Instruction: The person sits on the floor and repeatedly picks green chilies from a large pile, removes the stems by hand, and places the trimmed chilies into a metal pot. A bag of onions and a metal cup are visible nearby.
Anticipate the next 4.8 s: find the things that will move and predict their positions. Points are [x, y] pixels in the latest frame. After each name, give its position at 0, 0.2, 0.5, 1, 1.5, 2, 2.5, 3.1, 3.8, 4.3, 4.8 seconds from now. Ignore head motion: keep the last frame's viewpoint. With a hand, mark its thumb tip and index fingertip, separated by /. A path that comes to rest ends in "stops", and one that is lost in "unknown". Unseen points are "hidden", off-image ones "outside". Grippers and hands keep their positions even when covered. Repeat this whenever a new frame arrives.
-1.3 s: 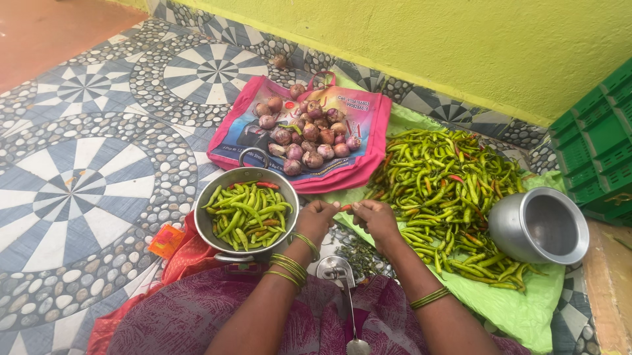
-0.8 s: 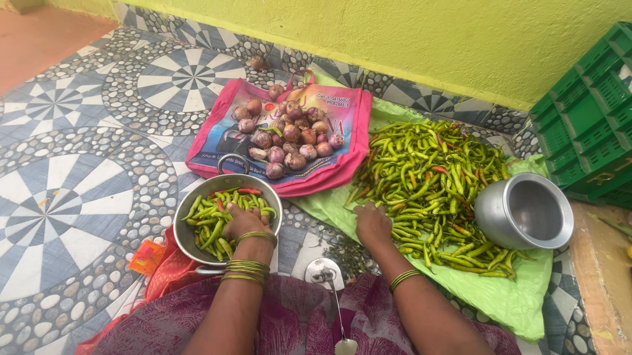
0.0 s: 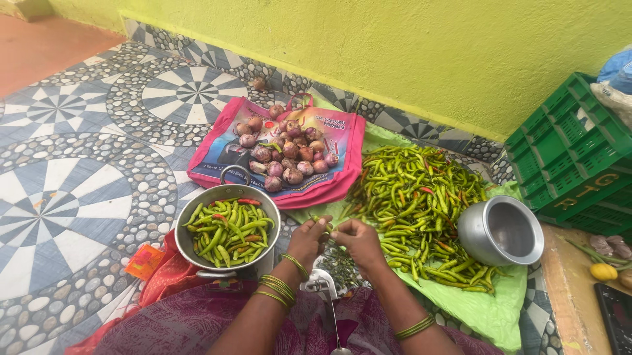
green chili: [331, 230] [336, 242] [338, 241] hidden hidden hidden hidden hidden hidden hidden hidden
green chili: hidden hidden hidden hidden [367, 223] [331, 248] hidden hidden hidden hidden hidden
left hand: [324, 220]/[332, 218] [328, 238]/[323, 238] [333, 242]/[327, 238] [253, 208]/[233, 216] [296, 209]/[292, 203] [331, 252]/[324, 252] [247, 202]/[209, 218] [290, 210]/[282, 203] [294, 217]/[290, 214] [262, 197]/[238, 201] [326, 221]/[325, 219]
right hand: [334, 233]/[338, 233] [331, 233]/[333, 229] [335, 231]/[340, 231] [363, 229]/[354, 223] [367, 215]/[369, 214] [330, 237]/[331, 245] [352, 236]/[346, 228] [359, 226]/[362, 227] [324, 246]/[325, 240] [384, 227]/[384, 223] [350, 221]/[349, 207]

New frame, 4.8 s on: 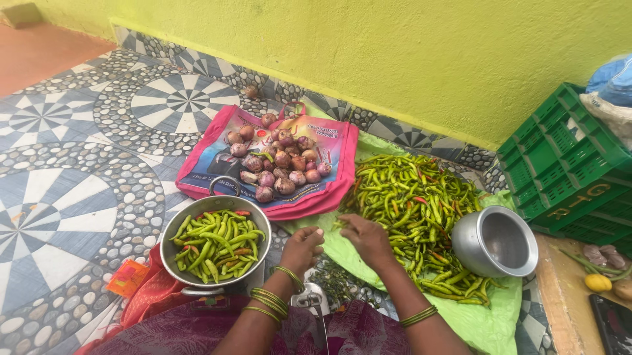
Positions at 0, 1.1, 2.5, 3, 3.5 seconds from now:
left hand: [318, 233]/[317, 232] [273, 213]/[235, 219] [325, 240]/[332, 235] [324, 242]/[329, 234] [332, 247]/[334, 248]
right hand: [343, 234]/[342, 219] [343, 228]/[331, 215] [330, 246]/[329, 233] [330, 248]/[326, 239] [334, 237]/[343, 239]

